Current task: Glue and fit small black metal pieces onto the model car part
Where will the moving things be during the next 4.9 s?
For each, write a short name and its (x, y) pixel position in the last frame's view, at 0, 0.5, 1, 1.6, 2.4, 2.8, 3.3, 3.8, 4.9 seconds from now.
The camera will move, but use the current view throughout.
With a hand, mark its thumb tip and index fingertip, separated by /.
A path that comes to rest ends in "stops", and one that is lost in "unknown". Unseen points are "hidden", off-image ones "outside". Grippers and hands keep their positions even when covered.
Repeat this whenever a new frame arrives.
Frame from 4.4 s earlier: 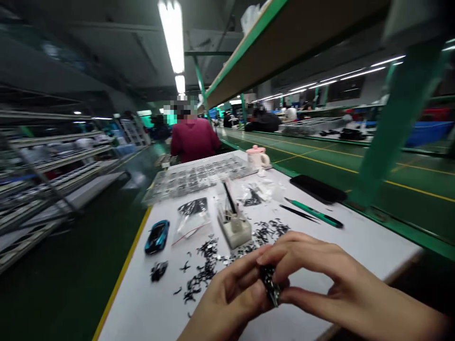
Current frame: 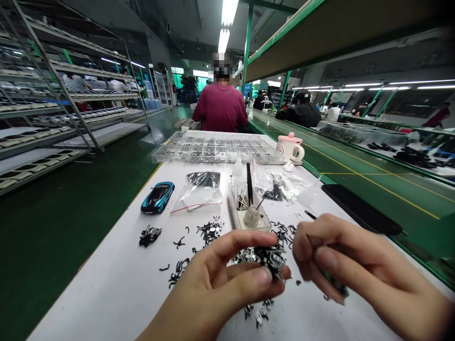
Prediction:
black and silver model car part: (270, 261) (271, 260) (271, 264) (271, 262) (266, 267) (262, 267) (262, 271) (266, 269) (265, 274)
green craft knife: (331, 278) (299, 256) (297, 260) (299, 262) (305, 281) (290, 279) (291, 277) (311, 285) (292, 284)
left hand: (283, 265)/(277, 242) (285, 278)/(285, 238) (285, 284)/(287, 243) (285, 274)/(288, 246) (281, 273)/(286, 251) (274, 268)/(273, 254) (275, 274)/(274, 263) (281, 270)/(275, 258) (273, 285)/(281, 264)
right hand: (304, 257)/(288, 268) (298, 264)/(306, 289) (297, 263)/(303, 290) (297, 270)/(307, 300) (290, 281)/(274, 272) (284, 282)/(264, 269) (269, 269)/(289, 321) (269, 291)/(280, 291) (282, 284)/(285, 309)

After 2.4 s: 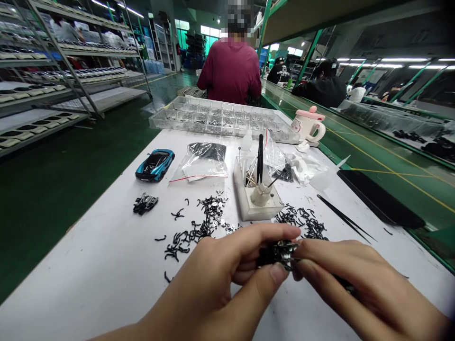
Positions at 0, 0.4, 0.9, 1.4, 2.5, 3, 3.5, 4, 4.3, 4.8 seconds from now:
black and silver model car part: (279, 254) (273, 253) (271, 257) (277, 255) (275, 260) (280, 263) (279, 254) (280, 254) (271, 247) (283, 257)
green craft knife: (340, 281) (318, 276) (312, 271) (342, 285) (314, 280) (313, 273) (351, 182) (372, 219) (383, 227) (375, 222)
left hand: (300, 264)/(309, 239) (290, 256)/(289, 239) (289, 262)/(287, 249) (298, 259)/(288, 243) (283, 274)/(297, 251) (301, 270)/(297, 250) (302, 259)/(295, 247) (307, 259)/(281, 245) (292, 247)/(269, 229) (300, 252)/(285, 250)
right hand: (311, 275)/(286, 259) (303, 275)/(275, 255) (282, 256)/(296, 310) (280, 282)/(287, 277) (296, 274)/(293, 298) (301, 280)/outside (344, 192)/(345, 198) (339, 197)/(339, 194) (339, 198)/(342, 194) (409, 270)/(392, 263)

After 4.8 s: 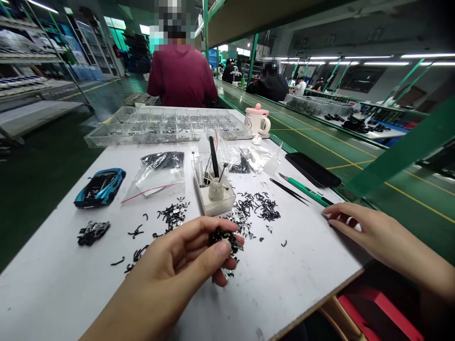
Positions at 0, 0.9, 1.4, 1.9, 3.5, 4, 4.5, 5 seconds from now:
black and silver model car part: (224, 242) (231, 241) (223, 230) (200, 208) (241, 244) (241, 246) (231, 236) (227, 230)
translucent white glue bottle: (273, 164) (273, 164) (273, 164) (273, 164) hidden hidden (295, 146) (259, 171)
small black and silver metal piece: hidden (290, 205) (258, 246) hidden hidden hidden (237, 269) (237, 269)
left hand: (232, 234)/(230, 235) (234, 241)/(236, 220) (227, 235)/(230, 211) (206, 209)/(208, 197) (239, 241)/(243, 233) (240, 240)/(244, 234) (231, 230)/(236, 227) (224, 220)/(226, 218)
right hand: (330, 220)/(323, 219) (291, 207)/(292, 212) (258, 257)/(251, 249) (254, 282)/(257, 293) unknown

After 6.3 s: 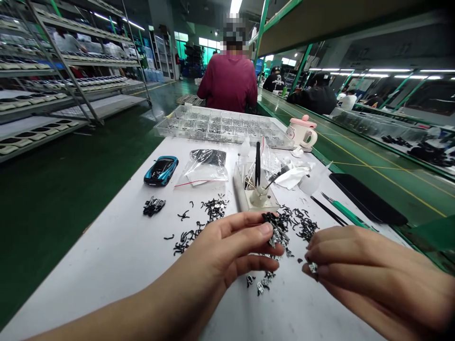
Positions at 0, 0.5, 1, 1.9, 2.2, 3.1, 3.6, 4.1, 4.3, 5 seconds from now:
black and silver model car part: (275, 230) (280, 229) (282, 230) (287, 233) (298, 247) (299, 239) (311, 261) (322, 281) (325, 289) (328, 292)
small black and silver metal piece: (313, 269) (318, 267) (325, 265) (326, 269) (319, 277) (326, 275) (323, 276) hidden hidden hidden
left hand: (280, 224)/(270, 220) (296, 234)/(282, 218) (300, 238)/(286, 216) (306, 239)/(293, 217) (327, 265)/(309, 226) (317, 259)/(301, 220) (329, 290)/(322, 240) (353, 309)/(338, 255) (352, 317)/(345, 258) (350, 326)/(350, 270)

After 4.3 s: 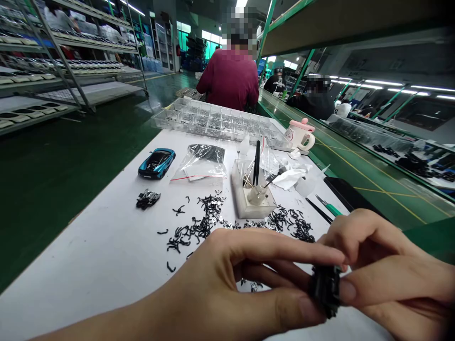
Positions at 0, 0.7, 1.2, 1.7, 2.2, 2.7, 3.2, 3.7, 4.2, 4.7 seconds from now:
black and silver model car part: (326, 288) (329, 292) (331, 295) (325, 286) (337, 296) (321, 270) (303, 243) (299, 241) (295, 238) (292, 238)
left hand: (354, 316)/(348, 258) (352, 325)/(354, 270) (356, 325)/(358, 271) (374, 322)/(348, 262) (358, 336)/(352, 265) (331, 285)/(340, 239) (314, 272)/(311, 211) (309, 255)/(313, 211) (300, 242)/(296, 202) (316, 261)/(306, 208)
right hand: (318, 312)/(303, 259) (346, 310)/(343, 316) (339, 303)/(341, 316) (340, 298)/(340, 307) (335, 314)/(312, 249) (316, 277)/(306, 262) (291, 252)/(293, 248) (297, 253)/(301, 222) (295, 258)/(297, 221) (303, 260)/(303, 256)

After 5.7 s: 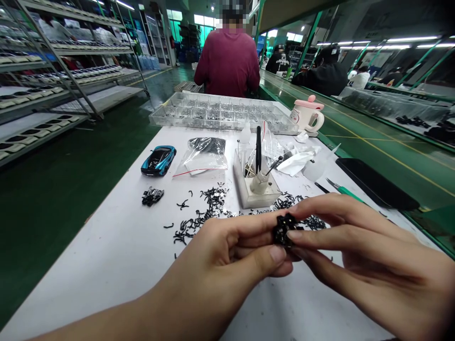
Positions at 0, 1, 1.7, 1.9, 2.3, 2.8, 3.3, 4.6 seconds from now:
black and silver model car part: (286, 232) (274, 218) (275, 239) (275, 239) (276, 238) (270, 218) stops
thin metal rod with black tip: (272, 168) (272, 168) (362, 148) (360, 164) (345, 174) (321, 144) (268, 171) (268, 171)
left hand: (316, 256)/(317, 203) (283, 217)/(286, 207) (281, 237)/(283, 212) (279, 239)/(281, 215) (279, 239)/(279, 218) (260, 216)/(265, 203) (278, 215)/(268, 195) (270, 209)/(266, 198)
right hand: (300, 252)/(295, 250) (291, 190)/(292, 158) unknown

